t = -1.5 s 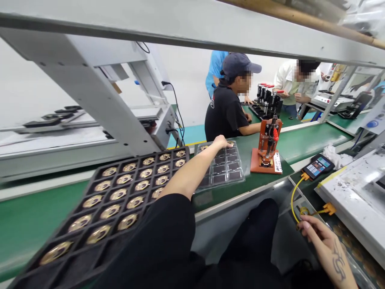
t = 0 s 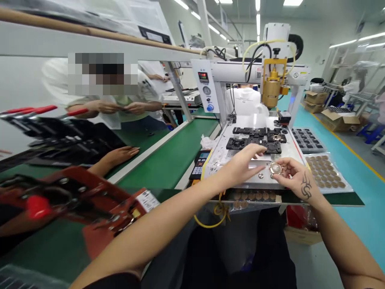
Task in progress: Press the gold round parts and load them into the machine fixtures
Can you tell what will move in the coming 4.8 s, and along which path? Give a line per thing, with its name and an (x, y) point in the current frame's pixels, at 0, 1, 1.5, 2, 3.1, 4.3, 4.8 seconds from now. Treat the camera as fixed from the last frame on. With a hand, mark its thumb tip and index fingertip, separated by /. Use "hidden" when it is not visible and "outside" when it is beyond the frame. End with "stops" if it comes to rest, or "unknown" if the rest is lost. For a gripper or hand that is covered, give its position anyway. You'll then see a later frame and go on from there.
gold round part: (276, 169) (287, 134) (278, 136) (257, 137) stops
gold round part: (277, 137) (271, 118) (236, 137) (227, 179) (240, 212) (237, 217) (236, 220)
small brown disc: hidden hidden hidden hidden hidden (258, 217) (248, 221)
left hand: (263, 164)/(267, 152) (274, 125)/(272, 125) (244, 143)/(242, 139) (234, 183)/(233, 173) (241, 222)/(244, 214) (236, 218)/(243, 208) (236, 222)/(244, 210)
right hand: (271, 175)/(274, 164) (279, 140)/(284, 136) (274, 139)/(275, 140) (301, 157)/(302, 155) (250, 216)/(246, 216) (259, 213)/(264, 219) (249, 217)/(255, 223)

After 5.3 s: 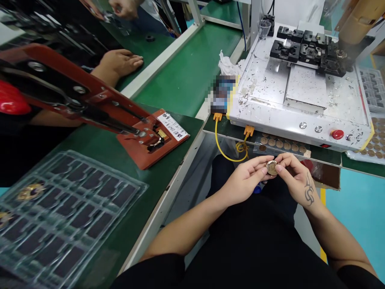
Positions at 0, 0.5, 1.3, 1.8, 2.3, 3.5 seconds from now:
gold round part: (272, 168) (272, 165) (265, 160) (250, 160) (246, 137) (151, 123)
gold round part: (156, 144) (156, 144) (156, 144) (156, 144) (156, 144) (139, 139)
red toggle press handle: (12, 99) (12, 99) (12, 99) (12, 99) outside outside
left hand: (273, 170)/(277, 159) (272, 173)/(276, 161) (268, 168)/(265, 161) (254, 164)/(248, 161) (41, 79)/(54, 120) (149, 146)/(143, 143)
right hand: (277, 165)/(279, 172) (275, 168)/(280, 172) (267, 162)/(268, 160) (254, 170)/(247, 155) (246, 149)/(246, 129) (159, 136)/(160, 130)

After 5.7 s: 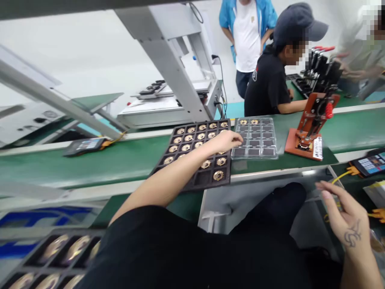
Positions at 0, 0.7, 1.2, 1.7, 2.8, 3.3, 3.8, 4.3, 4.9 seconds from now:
gold round part: hidden hidden hidden hidden hidden hidden hidden outside (366, 246)
gold round part: (255, 122) (285, 140) (350, 179) outside hidden hidden hidden hidden hidden
right hand: (323, 194)/(320, 185) (337, 224)/(333, 217) (373, 222)/(365, 212) outside unknown

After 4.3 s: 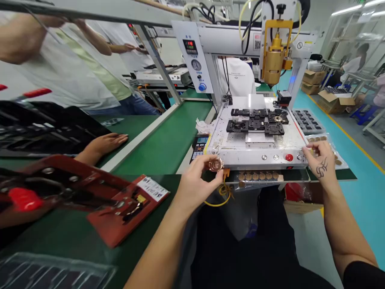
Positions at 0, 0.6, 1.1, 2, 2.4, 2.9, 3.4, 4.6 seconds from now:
gold round part: (215, 165) (240, 195) (239, 194) (243, 191) (241, 194) (244, 196) (247, 198) (241, 197)
small brown disc: hidden hidden hidden (263, 189) (261, 193) (256, 196) (249, 199) (244, 196)
left hand: (221, 169)/(220, 159) (241, 202)/(242, 194) (241, 202)/(242, 196) (249, 197)/(245, 187) (239, 191)/(246, 187) (243, 196)/(250, 187) (244, 199)/(252, 189) (244, 199)/(245, 195)
right hand: (303, 144)/(305, 143) (243, 184)/(241, 181) (246, 191)/(243, 194) (263, 187)/(267, 188) (262, 190)/(266, 195) (258, 193)/(262, 199) (252, 196)/(257, 201) (245, 194)/(251, 198)

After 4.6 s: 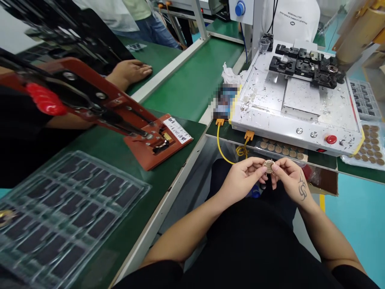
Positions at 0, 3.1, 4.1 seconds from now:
gold round part: (268, 166) (156, 140) (154, 144)
gold round part: (161, 145) (6, 181) outside
red toggle press handle: (46, 100) (46, 100) (16, 86)
left hand: (271, 169)/(269, 165) (71, 175)/(62, 164) (1, 228)/(17, 207)
right hand: (271, 165)/(273, 170) (161, 147)/(153, 140) outside

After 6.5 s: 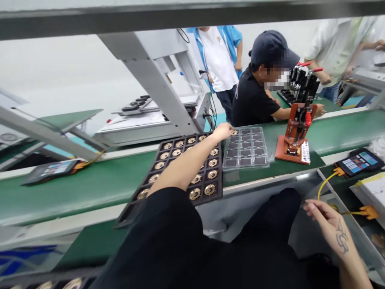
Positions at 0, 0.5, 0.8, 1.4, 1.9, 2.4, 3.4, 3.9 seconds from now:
gold round part: (233, 132) (251, 131) (265, 131) outside hidden hidden outside outside
right hand: (309, 205)/(306, 203) (320, 214)/(314, 212) (334, 215)/(324, 213) outside unknown

